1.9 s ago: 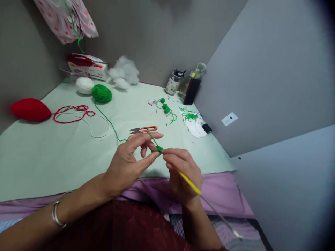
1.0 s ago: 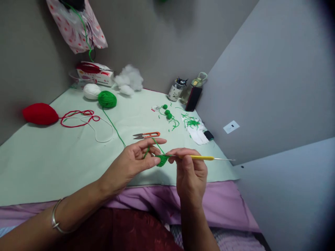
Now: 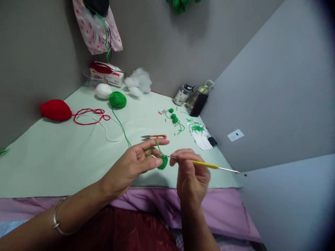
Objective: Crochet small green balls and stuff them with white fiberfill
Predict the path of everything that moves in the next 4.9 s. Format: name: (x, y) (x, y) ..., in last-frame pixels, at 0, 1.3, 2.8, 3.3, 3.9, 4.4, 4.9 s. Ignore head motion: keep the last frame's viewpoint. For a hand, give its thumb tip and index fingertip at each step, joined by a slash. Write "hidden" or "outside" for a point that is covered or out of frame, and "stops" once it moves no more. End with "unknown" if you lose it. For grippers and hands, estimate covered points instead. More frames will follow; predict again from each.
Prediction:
yellow-handled crochet hook: (205, 165) (203, 163) (203, 168) (205, 164) (206, 159) (215, 182) (193, 197)
small green crochet piece: (163, 162) (169, 166) (166, 164) (168, 163) (165, 163) (166, 161) (166, 167)
left hand: (166, 157)/(169, 139) (173, 164)/(171, 136) (173, 161)/(174, 142) (171, 160)/(175, 144) (169, 164)/(173, 146) (172, 160)/(173, 144) (173, 160)/(174, 144)
right hand: (185, 158)/(177, 158) (184, 158)/(177, 158) (182, 160)/(176, 159) (188, 157)/(182, 157) (192, 156)/(183, 159) (185, 167)/(178, 163) (177, 168)/(173, 162)

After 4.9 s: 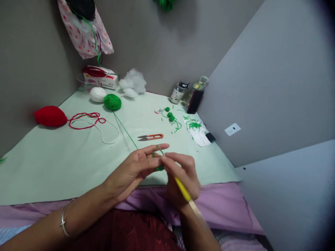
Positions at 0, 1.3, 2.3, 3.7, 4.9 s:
yellow-handled crochet hook: (184, 192) (206, 169) (199, 173) (208, 175) (178, 200)
left hand: (165, 157)/(167, 142) (160, 162)/(163, 154) (166, 161)/(167, 140) (160, 163)/(159, 161) (163, 163)/(163, 141)
right hand: (170, 165)/(164, 159) (183, 163)/(174, 163) (176, 162)/(169, 161) (180, 168)/(169, 167) (166, 173)/(158, 166)

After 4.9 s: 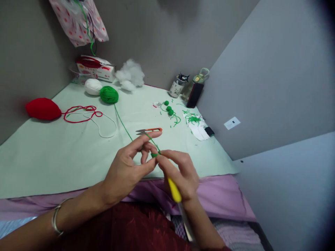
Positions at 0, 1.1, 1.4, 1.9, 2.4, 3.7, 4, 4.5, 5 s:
yellow-handled crochet hook: (175, 192) (193, 154) (194, 149) (203, 172) (199, 155) (195, 149) (205, 169) (204, 174) (164, 192)
left hand: (161, 156)/(161, 134) (163, 158)/(168, 140) (161, 157)/(166, 139) (160, 157)/(163, 141) (162, 153)/(167, 139) (162, 159)/(166, 143) (160, 158)/(164, 143) (158, 157)/(164, 144) (160, 158)/(162, 137)
right hand: (164, 166)/(155, 159) (173, 151)/(167, 150) (181, 148)/(173, 149) (173, 162)/(165, 157) (180, 150)/(173, 150) (183, 149)/(174, 151) (179, 161)/(170, 157) (175, 164)/(166, 160) (160, 165)/(151, 160)

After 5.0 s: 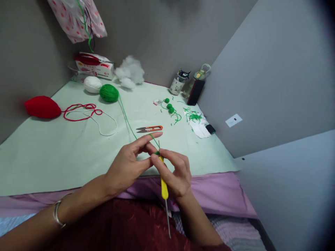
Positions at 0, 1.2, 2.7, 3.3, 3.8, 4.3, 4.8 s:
yellow-handled crochet hook: (164, 189) (197, 158) (197, 163) (191, 157) (195, 156) (195, 147) (199, 151)
small green crochet piece: (157, 154) (160, 156) (157, 156) (161, 156) (164, 157) (159, 158) (156, 157)
left hand: (161, 155)/(162, 134) (163, 155)/(162, 129) (164, 154)/(165, 134) (167, 157)/(167, 134) (165, 157)/(167, 135) (161, 156)/(165, 139) (157, 155)/(161, 145)
right hand: (161, 163)/(151, 158) (174, 152)/(170, 149) (173, 155)/(166, 154) (171, 155)/(167, 152) (174, 151)/(172, 150) (185, 146)/(173, 150) (182, 149)/(174, 150)

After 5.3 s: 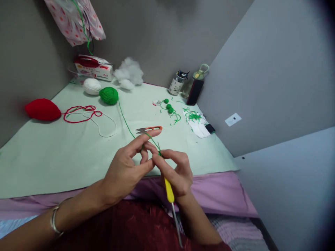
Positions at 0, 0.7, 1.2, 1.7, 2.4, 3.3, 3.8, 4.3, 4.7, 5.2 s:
yellow-handled crochet hook: (170, 192) (172, 185) (194, 152) (197, 150) (178, 193) (204, 160) (200, 157) (201, 158) (202, 162) (180, 129)
small green crochet piece: (159, 154) (156, 156) (160, 156) (156, 156) (159, 153) (150, 150) (154, 154) (155, 154) (157, 155) (157, 127)
left hand: (160, 157)/(161, 135) (164, 150)/(167, 137) (164, 157)/(167, 138) (162, 158)/(166, 139) (164, 156)/(165, 137) (156, 145)/(161, 136) (159, 148)/(158, 145) (160, 148)/(159, 148) (163, 150)/(161, 149) (164, 123)/(160, 124)
right hand: (160, 164)/(153, 157) (162, 158)/(158, 151) (176, 148)/(169, 148) (183, 149)/(173, 152) (165, 164)/(157, 159) (185, 153)/(179, 150) (183, 152)/(176, 152) (183, 151)/(175, 152) (180, 154)/(172, 153) (169, 146)/(167, 135)

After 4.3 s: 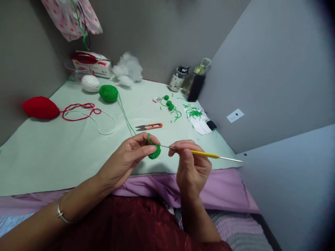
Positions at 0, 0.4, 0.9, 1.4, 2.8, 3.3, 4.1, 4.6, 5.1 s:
yellow-handled crochet hook: (202, 154) (203, 158) (181, 125) (173, 135) (198, 141) (196, 156) (180, 137) (186, 168) (191, 144)
small green crochet piece: (155, 151) (157, 152) (157, 123) (154, 132) (170, 136) (160, 149) (145, 146) (143, 143) (143, 142)
left hand: (160, 145)/(159, 145) (163, 146)/(161, 146) (164, 119)/(160, 121) (161, 126)/(157, 130) (175, 127)/(173, 124) (164, 149)/(164, 120) (149, 141)/(153, 121) (150, 142)/(151, 120) (148, 136)/(154, 122)
right hand: (184, 147)/(176, 148) (181, 150)/(173, 150) (169, 143)/(167, 132) (184, 145)/(183, 141) (179, 133)/(175, 128) (167, 144)/(163, 141) (171, 134)/(162, 138) (160, 150)/(148, 145) (170, 141)/(159, 141)

